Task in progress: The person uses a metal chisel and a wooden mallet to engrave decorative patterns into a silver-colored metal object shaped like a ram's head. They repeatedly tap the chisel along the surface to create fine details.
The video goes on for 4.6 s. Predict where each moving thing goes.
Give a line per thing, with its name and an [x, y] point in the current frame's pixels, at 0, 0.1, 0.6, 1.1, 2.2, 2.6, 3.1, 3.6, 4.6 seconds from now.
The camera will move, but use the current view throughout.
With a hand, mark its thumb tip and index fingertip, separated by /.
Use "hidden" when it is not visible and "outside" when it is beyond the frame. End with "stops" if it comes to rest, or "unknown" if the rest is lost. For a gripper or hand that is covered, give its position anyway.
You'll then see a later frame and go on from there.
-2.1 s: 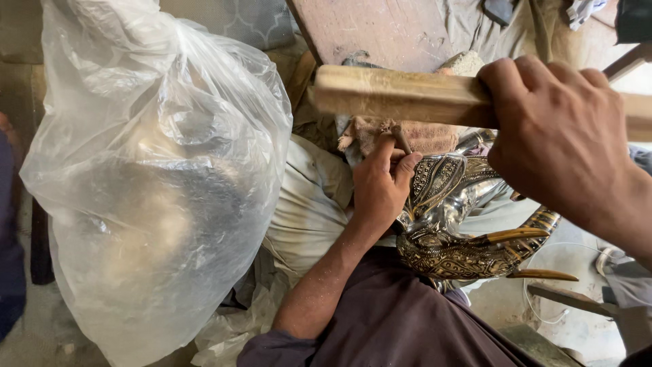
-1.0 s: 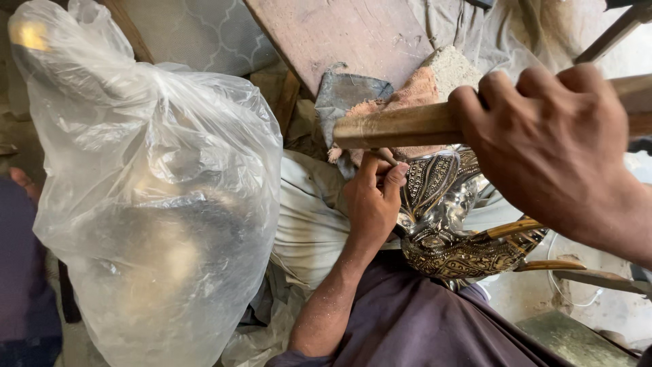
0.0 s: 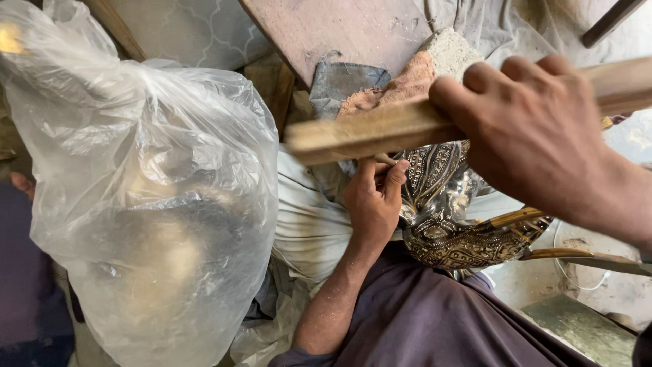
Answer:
wooden mallet bar: [474, 114] [480, 111] [456, 117] [491, 120] [504, 126] [489, 134] [506, 134] [509, 136] [495, 140]
left hand: [405, 163]/[395, 166] [404, 163]/[393, 165] [406, 167]/[398, 171] [406, 172]/[398, 172] [405, 183]/[396, 181] [405, 189]/[396, 184] [404, 192]/[395, 191] [404, 194]/[397, 188] [407, 199]/[398, 192]
right hand: [469, 111]/[463, 97] [469, 108]/[462, 93] [469, 111]/[462, 96] [460, 118]/[462, 101] [448, 140]/[447, 124] [441, 140]/[446, 126] [446, 151]/[447, 129] [441, 154]/[452, 137] [468, 156]/[460, 134]

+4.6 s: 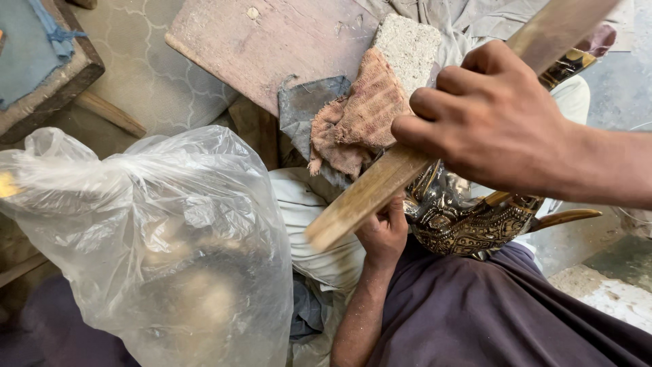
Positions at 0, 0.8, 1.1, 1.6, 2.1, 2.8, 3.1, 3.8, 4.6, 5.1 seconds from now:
wooden mallet bar: [458, 117] [481, 116] [568, 40] [577, 62] [586, 48] [588, 93] [594, 113] [596, 111] [400, 134] [423, 132]
small metal chisel: hidden hidden [333, 217] [378, 219] [384, 211] [352, 197] [339, 186] [327, 119] [312, 29] [344, 59]
engraved metal elephant figure: [467, 204] [467, 204] [462, 179] [463, 180] [463, 168] [453, 177] [448, 179] [457, 180] [468, 190] [473, 201]
peach towel rag: [358, 117] [358, 117] [358, 117] [358, 117] [358, 117] [358, 117] [358, 117] [358, 117] [358, 117] [369, 98]
left hand: [400, 192]/[391, 186] [394, 196]/[383, 189] [350, 219]/[339, 215] [389, 220]/[386, 221] [397, 212]/[392, 212] [371, 202]/[364, 194] [356, 192]/[350, 186] [412, 20]/[414, 8] [316, 41]/[310, 34] [359, 62]/[342, 79]
right hand: [437, 140]/[420, 122] [472, 111]/[466, 90] [535, 87]/[543, 52] [542, 93]/[556, 65] [540, 87]/[548, 65] [543, 113]/[563, 93] [541, 120]/[572, 98] [546, 116]/[573, 92] [412, 159]/[422, 142] [429, 163]/[427, 126]

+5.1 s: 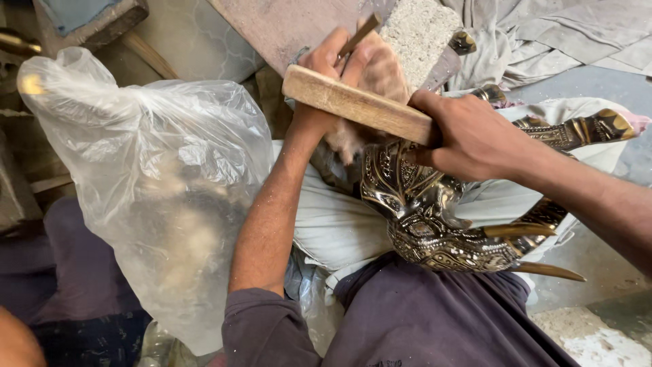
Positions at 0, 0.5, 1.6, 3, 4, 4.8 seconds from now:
wooden mallet bar: [413, 124] [431, 116] [436, 116] hidden [499, 59] [457, 77]
small metal chisel: [356, 39] [391, 4] hidden [335, 129] [363, 120] [362, 129]
engraved metal elephant figure: [453, 204] [460, 199] [457, 196] [451, 181] [438, 183] [438, 183]
peach towel rag: [372, 82] [411, 55] [401, 91] [347, 83] stops
rough pale stone block: [418, 39] [379, 125] [427, 40] [418, 40] stops
left hand: [369, 44]/[354, 58] [409, 3]/outside [411, 16]/[406, 23] [356, 133]/[341, 124] [375, 122]/[364, 122] [372, 130]/[360, 136]
right hand: [410, 156]/[420, 119] [418, 158]/[436, 117] [422, 149]/[435, 112] [522, 137]/[532, 104] [508, 69]/[489, 45] [478, 77]/[467, 54]

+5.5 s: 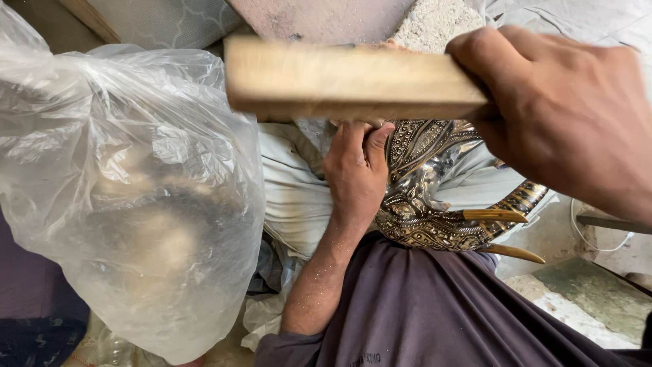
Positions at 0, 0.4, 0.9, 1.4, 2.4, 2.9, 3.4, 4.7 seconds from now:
wooden mallet bar: [448, 87] [441, 95] [437, 92] [458, 95] [464, 104] [432, 114] [440, 122] [415, 134]
left hand: [389, 126]/[374, 129] [388, 128]/[374, 129] [387, 133]/[374, 135] [386, 138]/[375, 138] [378, 150]/[369, 143] [381, 152]/[374, 146] [383, 155]/[377, 156] [387, 159]/[379, 160]
right hand: [479, 100]/[472, 60] [474, 98]/[474, 72] [464, 85]/[461, 68] [466, 83]/[455, 69] [458, 102]/[456, 86] [448, 108]/[442, 83] [451, 101]/[450, 96] [439, 115]/[439, 105]

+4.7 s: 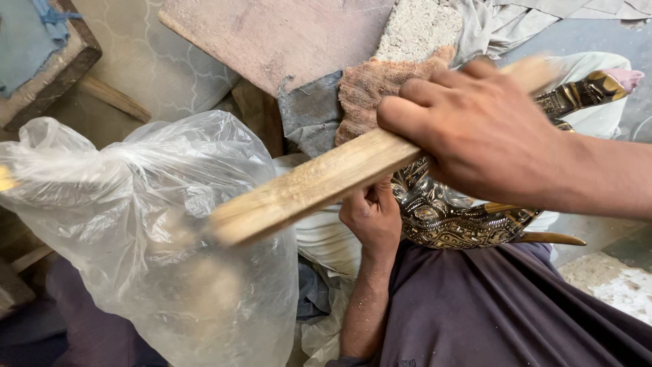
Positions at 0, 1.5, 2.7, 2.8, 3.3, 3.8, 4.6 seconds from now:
wooden mallet bar: [392, 150] [397, 161] [413, 155] [466, 123] outside [642, 25] [598, 2]
small metal chisel: hidden hidden hidden hidden [329, 160] [397, 100] [401, 91]
engraved metal elephant figure: [461, 199] [461, 199] [461, 199] [461, 199] [479, 164] [474, 162] [467, 169]
left hand: [384, 170]/[378, 171] [389, 176]/[382, 172] [389, 180]/[386, 179] [389, 180]/[388, 181] [349, 162]/[335, 156] [406, 116]/[392, 89] [410, 111]/[395, 85]
right hand: [410, 127]/[409, 117] [423, 148]/[410, 125] [413, 134]/[417, 125] [417, 129]/[418, 115] [609, 83]/[626, 71] [630, 71]/[645, 26] [622, 22]/outside

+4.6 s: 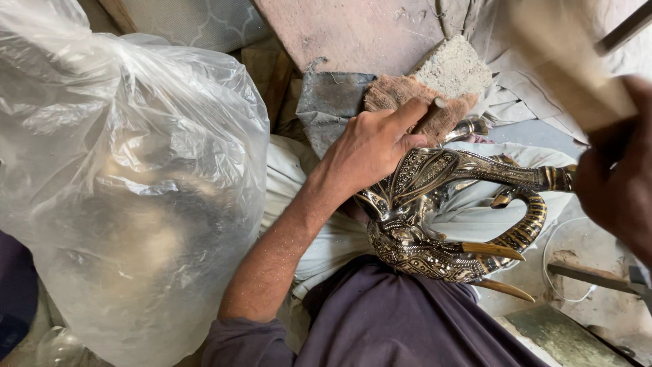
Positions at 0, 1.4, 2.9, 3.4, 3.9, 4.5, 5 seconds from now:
wooden mallet bar: [601, 112] [608, 107] [558, 107] [540, 92] [522, 80] [502, 52] [486, 43]
small metal chisel: [426, 119] [422, 125] [404, 137] [396, 136] [396, 133] [391, 129] [359, 134]
left hand: [428, 140]/[421, 112] [421, 142]/[423, 116] [407, 152]/[408, 131] [402, 150]/[401, 129] [402, 149]/[395, 131] [399, 148]/[389, 128] [374, 139]/[363, 131]
right hand: [607, 134]/[603, 93] [617, 135]/[612, 102] [583, 120]/[577, 87] [568, 117]/[559, 88] [551, 103]/[539, 78] [521, 91]/[506, 69] [491, 68]/[492, 15]

